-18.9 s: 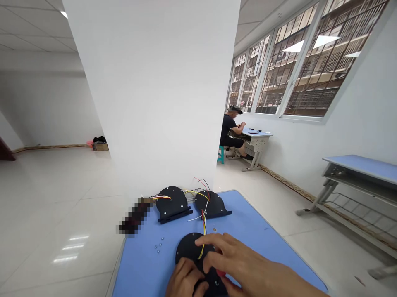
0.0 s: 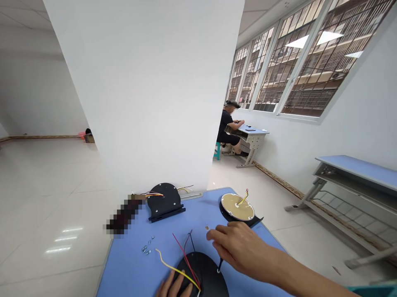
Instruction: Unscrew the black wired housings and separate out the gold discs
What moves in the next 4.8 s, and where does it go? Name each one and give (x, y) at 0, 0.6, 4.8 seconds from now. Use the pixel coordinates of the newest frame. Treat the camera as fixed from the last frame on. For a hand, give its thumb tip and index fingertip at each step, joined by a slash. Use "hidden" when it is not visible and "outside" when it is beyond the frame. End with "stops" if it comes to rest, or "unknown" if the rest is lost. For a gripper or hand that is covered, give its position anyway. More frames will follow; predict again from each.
red and black screwdriver: (221, 257) (226, 252) outside
black round housing with loose wires: hidden (205, 280) (190, 292)
right hand: (220, 245)/(212, 247) (223, 248)/(214, 243) outside

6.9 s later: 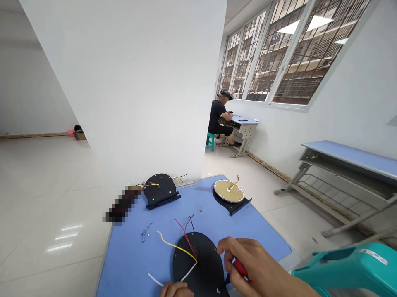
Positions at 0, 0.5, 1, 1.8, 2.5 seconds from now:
red and black screwdriver: (237, 268) hidden hidden (235, 240) (242, 243)
black round housing with loose wires: hidden hidden (206, 249) (209, 236) (208, 234)
right hand: (236, 265)/(217, 257) (219, 268)/(221, 268) (227, 249)/(211, 252) (236, 244)/(228, 243) (242, 243)/(231, 244)

